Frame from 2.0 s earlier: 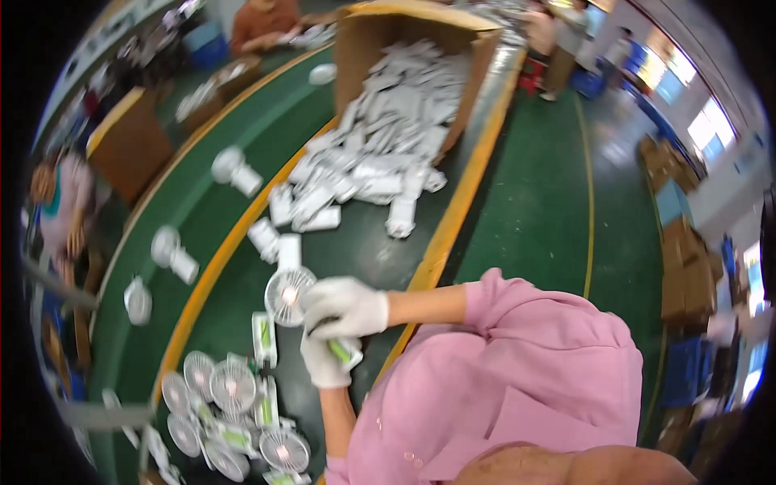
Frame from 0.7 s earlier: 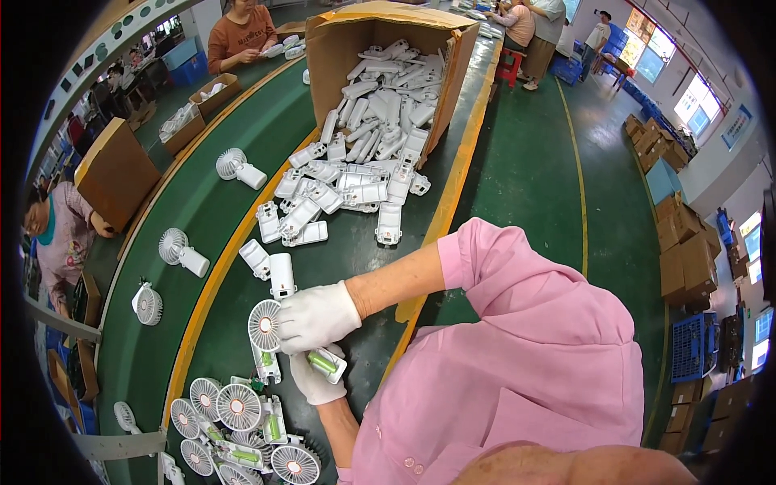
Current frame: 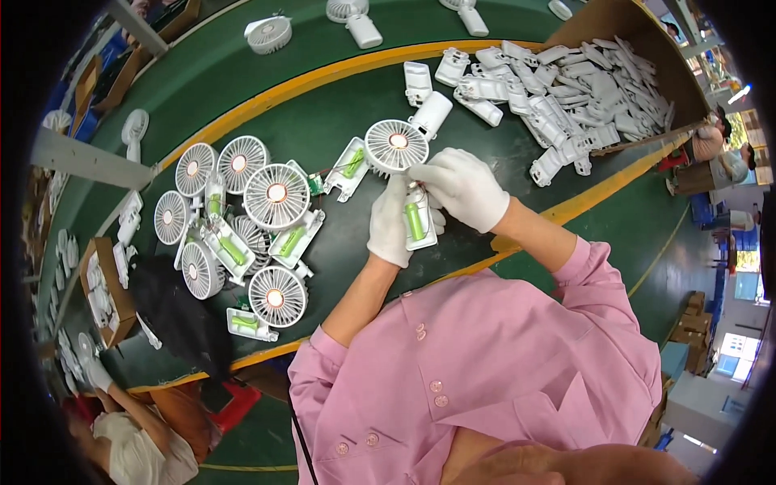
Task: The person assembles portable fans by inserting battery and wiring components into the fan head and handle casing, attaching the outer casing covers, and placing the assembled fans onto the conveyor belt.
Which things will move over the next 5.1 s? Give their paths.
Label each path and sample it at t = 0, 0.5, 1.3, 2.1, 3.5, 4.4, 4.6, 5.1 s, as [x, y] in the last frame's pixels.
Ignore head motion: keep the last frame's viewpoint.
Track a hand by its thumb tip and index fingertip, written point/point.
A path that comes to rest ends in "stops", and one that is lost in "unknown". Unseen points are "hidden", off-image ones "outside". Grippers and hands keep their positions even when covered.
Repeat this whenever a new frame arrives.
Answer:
white portable fan with green battery: [396, 149] [392, 150] [408, 149] [394, 148] [374, 143] [372, 142] [369, 145] [383, 144]
white plastic handle cover: [430, 115] [430, 115] [430, 115] [430, 115] [425, 174] [410, 192] [419, 198] [425, 209]
left hand: [392, 174]/[426, 189] [396, 175]/[427, 192] [446, 212]/[428, 187] [406, 182]/[417, 175] [394, 175]/[410, 173] [371, 168]/[411, 159] [398, 172]/[422, 166] [425, 175]/[429, 170]
right hand: [429, 186]/[414, 172] [431, 192]/[417, 181] [436, 212]/[422, 195] [436, 221]/[432, 196] [438, 194]/[421, 178] [422, 216]/[414, 157] [424, 216]/[420, 166] [430, 233]/[439, 195]

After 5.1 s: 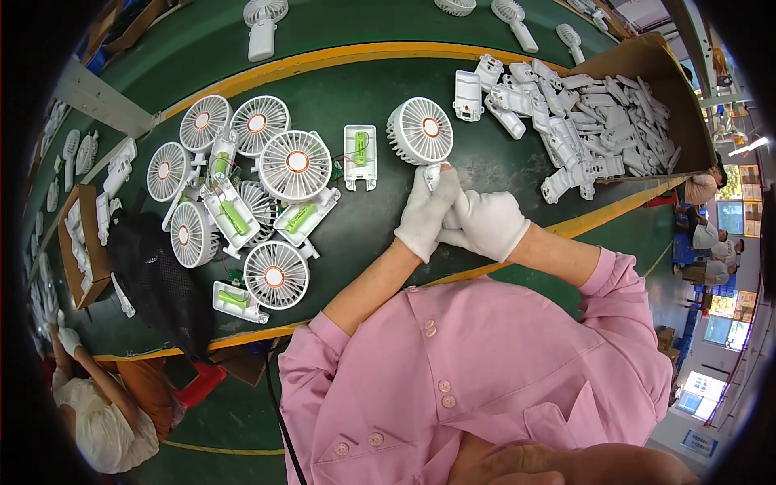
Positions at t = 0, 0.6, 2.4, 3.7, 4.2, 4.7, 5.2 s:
white portable fan with green battery: [422, 133] [421, 152] [425, 21] outside stops
white plastic handle cover: [446, 206] [455, 192] [464, 56] [559, 19] stops
white portable fan with green battery: [295, 165] [295, 165] [295, 165] [422, 122] [445, 138] [494, 77] [539, 88]
left hand: [450, 173]/[450, 169] [441, 182]/[446, 164] [437, 173]/[424, 149] [405, 158]/[430, 147] [435, 169]/[440, 151] [439, 165]/[457, 149] [427, 171]/[451, 137]
right hand: [441, 231]/[456, 195] [431, 214]/[436, 199] [453, 79]/[453, 55] [446, 194]/[435, 185] [453, 167]/[458, 95] [513, 76]/[479, 58] [545, 86]/[519, 64]

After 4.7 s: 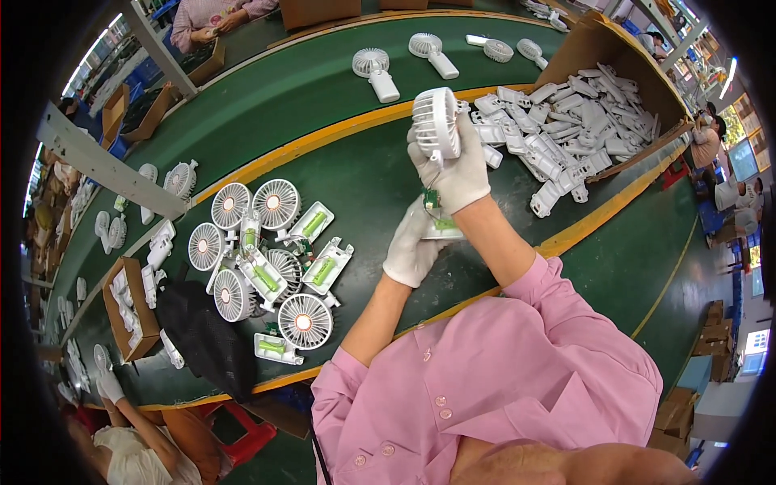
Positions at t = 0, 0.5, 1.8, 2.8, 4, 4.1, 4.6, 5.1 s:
white portable fan with green battery: [436, 125] [475, 121] [417, 184] [403, 184] [413, 190] [413, 188] [410, 190] [407, 186]
left hand: [422, 209]/[440, 192] [410, 217]/[430, 183] [432, 214]/[443, 223] [412, 209]/[431, 218] [430, 220]/[438, 226] [447, 231]/[447, 227] [451, 239]/[432, 220] [415, 209]/[433, 207]
right hand: [464, 115]/[432, 109] [498, 112]/[469, 102] [428, 179]/[426, 166] [435, 210]/[422, 198] [444, 236]/[431, 226] [446, 230]/[433, 221] [445, 239]/[423, 222] [428, 225]/[405, 197]

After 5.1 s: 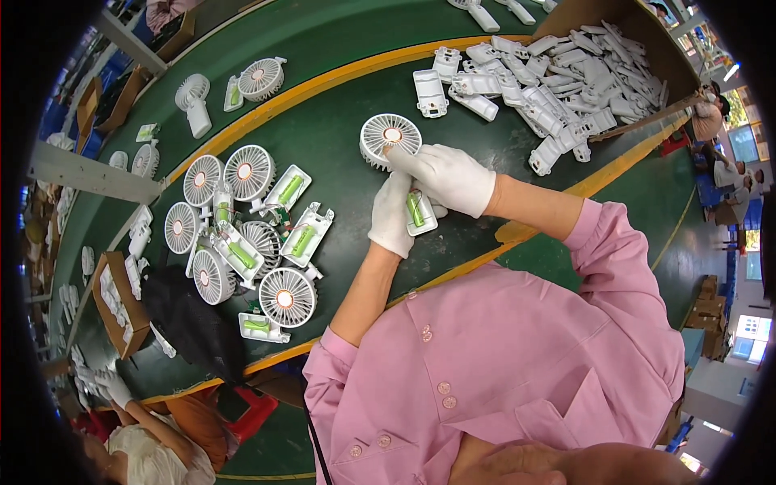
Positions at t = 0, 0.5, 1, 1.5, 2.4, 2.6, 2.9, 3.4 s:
white plastic handle cover: [430, 93] [430, 93] [430, 93] [430, 93] [423, 175] [424, 180] [424, 174] [415, 181]
left hand: [401, 166]/[420, 163] [406, 173]/[418, 172] [407, 174]/[418, 174] [399, 176]/[414, 170] [390, 168]/[402, 171] [395, 169]/[404, 171] [396, 168]/[404, 168] [366, 164]/[408, 150]
right hand: [416, 184]/[389, 154] [428, 190]/[420, 174] [432, 198]/[425, 182] [425, 180]/[425, 176] [425, 200]/[420, 197] [431, 215]/[422, 199] [434, 204]/[426, 167] [422, 205]/[411, 144]

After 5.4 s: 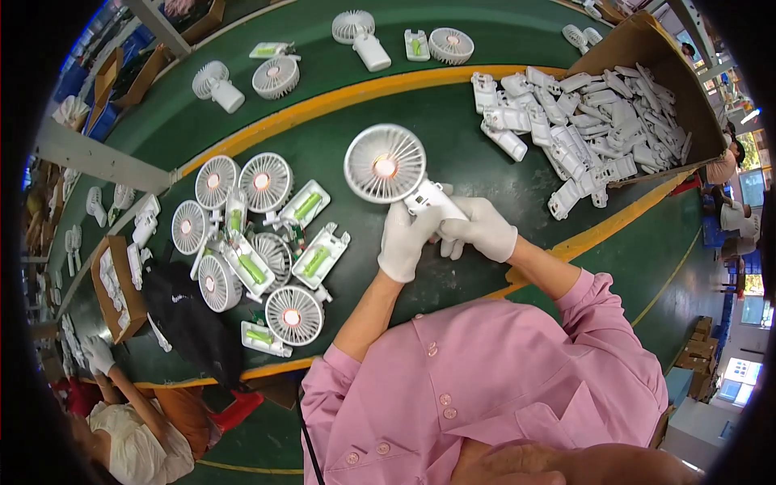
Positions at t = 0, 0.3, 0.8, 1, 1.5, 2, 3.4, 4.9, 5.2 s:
white portable fan with green battery: [387, 166] [442, 8] [579, 37] stops
white plastic handle cover: [436, 204] [487, 32] [583, 49] stops
white portable fan with green battery: [450, 46] [450, 46] [450, 46] [491, 40] [528, 152] [426, 214] [426, 155] [471, 219] [443, 205]
left hand: [430, 208]/[432, 183] [442, 213]/[434, 186] [448, 214]/[446, 190] [439, 207]/[436, 187] [409, 198]/[364, 159] [387, 195]/[349, 173] [460, 238]/[457, 232] [445, 216]/[453, 222] [436, 210]/[447, 219]
right hand: [442, 224]/[434, 226] [488, 46]/[492, 24] [466, 43]/[486, 27] [461, 55]/[473, 29] [452, 141]/[455, 81] [405, 221]/[423, 147] [445, 94]/[431, 72] [450, 164]/[449, 143] [449, 154]/[441, 139]

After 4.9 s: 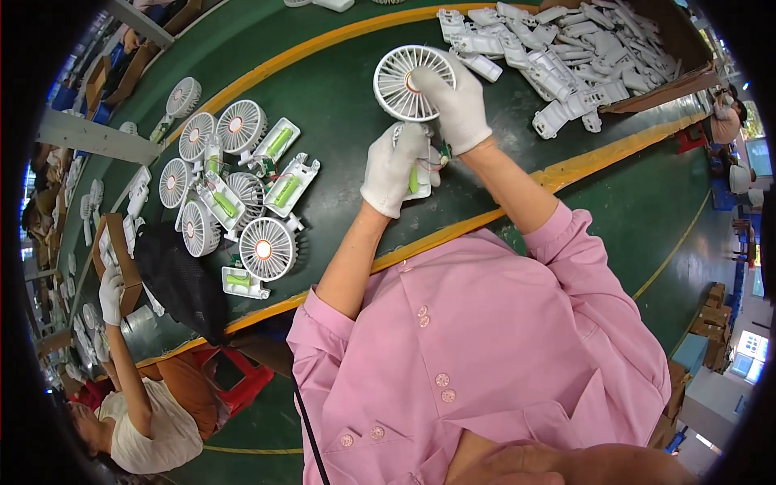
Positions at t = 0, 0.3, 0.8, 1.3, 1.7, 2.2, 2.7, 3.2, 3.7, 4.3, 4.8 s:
white portable fan with green battery: [413, 85] [391, 85] [385, 91] [381, 98] [375, 100] [380, 96] [385, 94] [390, 98] [387, 95] [376, 94] [376, 96]
left hand: [416, 127]/[429, 138] [407, 123]/[422, 136] [389, 114]/[413, 131] [377, 121]/[402, 124] [370, 119]/[403, 130] [376, 117]/[417, 135] [376, 114]/[412, 131] [435, 153]/[419, 136] [425, 146]/[416, 128] [396, 128]/[409, 122] [396, 128]/[408, 124]
right hand: [413, 74]/[414, 59] [414, 68]/[408, 60] [416, 126]/[405, 104] [408, 166]/[390, 158] [399, 147]/[388, 137] [415, 133]/[393, 118] [423, 147]/[407, 136] [426, 154]/[405, 140] [422, 145]/[396, 130] [423, 171]/[410, 148] [416, 158]/[414, 141]

